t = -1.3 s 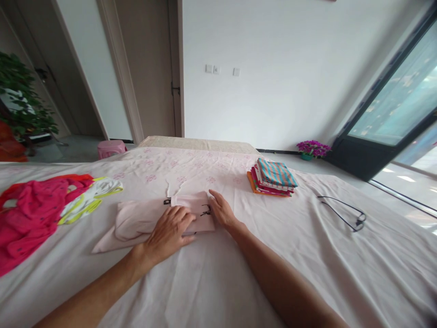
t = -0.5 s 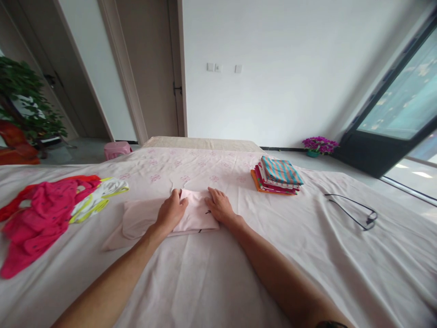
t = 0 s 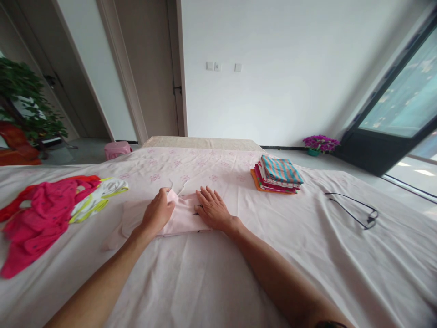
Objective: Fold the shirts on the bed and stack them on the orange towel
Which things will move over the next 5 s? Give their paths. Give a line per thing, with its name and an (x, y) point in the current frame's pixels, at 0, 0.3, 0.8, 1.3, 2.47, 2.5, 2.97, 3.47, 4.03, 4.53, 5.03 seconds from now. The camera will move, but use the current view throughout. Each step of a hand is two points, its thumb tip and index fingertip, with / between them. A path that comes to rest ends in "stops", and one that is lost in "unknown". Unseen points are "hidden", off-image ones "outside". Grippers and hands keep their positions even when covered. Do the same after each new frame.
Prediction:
pale pink shirt with black butterfly print: (168, 216) (167, 216) (165, 216) (165, 217) (167, 217) (166, 218) (181, 213) (194, 207) (179, 205) (174, 209) (171, 212)
left hand: (170, 200)/(169, 191) (182, 207)/(186, 201) (194, 222)/(202, 216) (206, 231)/(212, 217) (178, 208)/(176, 197) (178, 208)/(176, 197) (197, 208)/(192, 196) unknown
right hand: (197, 206)/(198, 191) (195, 207)/(194, 192) (202, 192)/(199, 191) (203, 190)/(202, 192) (203, 206)/(206, 191) (203, 207)/(207, 191) (214, 203)/(211, 198) (205, 188)/(204, 182) (195, 227)/(191, 195) (194, 226)/(184, 199) (185, 231)/(176, 207)

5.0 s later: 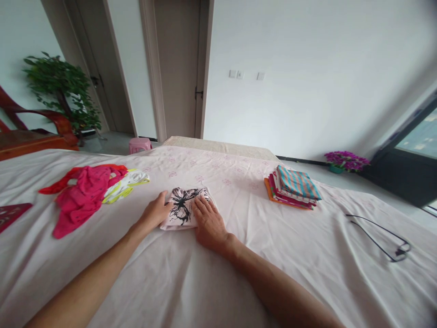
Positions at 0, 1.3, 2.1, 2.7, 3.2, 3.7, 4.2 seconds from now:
pale pink shirt with black butterfly print: (186, 208) (197, 209) (189, 210) (189, 210) (187, 213) (191, 196) (207, 194)
left hand: (173, 202)/(170, 193) (188, 205)/(188, 191) (177, 214)/(180, 202) (193, 203)/(199, 192) (189, 199)/(195, 194) (184, 182)/(186, 178) (202, 175)/(202, 175)
right hand: (197, 227)/(192, 203) (217, 194)/(214, 191) (206, 204)/(210, 199) (202, 210)/(207, 197) (198, 209)/(205, 192) (204, 200)/(197, 188) (213, 195)/(210, 188)

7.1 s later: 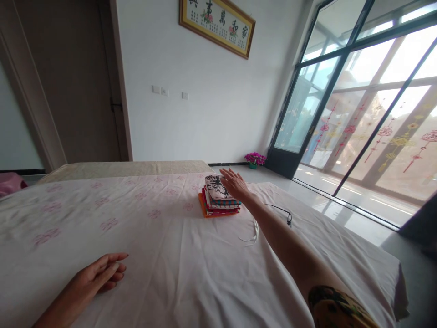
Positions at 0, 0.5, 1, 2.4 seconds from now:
right hand: (222, 179)/(220, 171) (208, 185)/(206, 183) (221, 181)/(219, 178) (155, 246)/(158, 229)

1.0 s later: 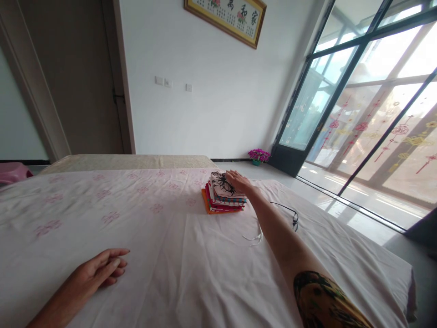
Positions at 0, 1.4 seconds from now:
right hand: (226, 177)/(224, 173) (156, 243)/(160, 224)

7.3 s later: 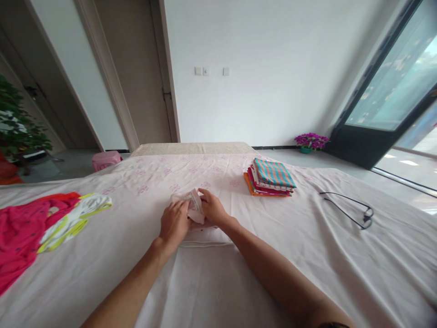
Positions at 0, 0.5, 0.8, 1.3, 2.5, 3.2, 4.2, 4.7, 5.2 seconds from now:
pale pink shirt with black butterfly print: (193, 208) (178, 206) (191, 204) (200, 207) (197, 210) (196, 211) (202, 209) (196, 212) (198, 215)
left hand: (189, 213)/(192, 203) (161, 196)/(160, 194) (182, 198)/(183, 195) (195, 214)/(203, 199) (204, 226)/(207, 220) (207, 226)/(214, 213) (191, 205)/(195, 198) (177, 228)/(179, 210) (189, 215)/(193, 202)
right hand: (203, 204)/(197, 189) (181, 216)/(179, 201) (179, 220)/(178, 204) (211, 187)/(206, 191) (205, 199)/(201, 192) (209, 196)/(203, 194) (218, 182)/(210, 190) (210, 190)/(207, 185) (190, 213)/(190, 197)

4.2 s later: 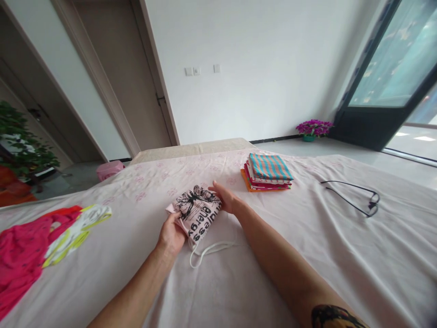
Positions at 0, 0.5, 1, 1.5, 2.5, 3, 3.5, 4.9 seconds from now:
pale pink shirt with black butterfly print: (197, 211) (190, 215) (191, 218) (183, 218) (190, 205) (225, 195) (270, 139) (267, 158)
left hand: (184, 208)/(188, 201) (171, 233)/(173, 214) (184, 219)/(187, 205) (161, 214)/(165, 209) (183, 204)/(176, 206) (195, 203)/(194, 196) (186, 217)/(184, 209) (190, 220)/(191, 220)
right hand: (211, 182)/(204, 191) (204, 191)/(202, 186) (184, 216)/(184, 200) (187, 220)/(185, 205) (187, 225)/(188, 199) (234, 191)/(228, 187) (281, 153)/(274, 139) (274, 172)/(259, 163)

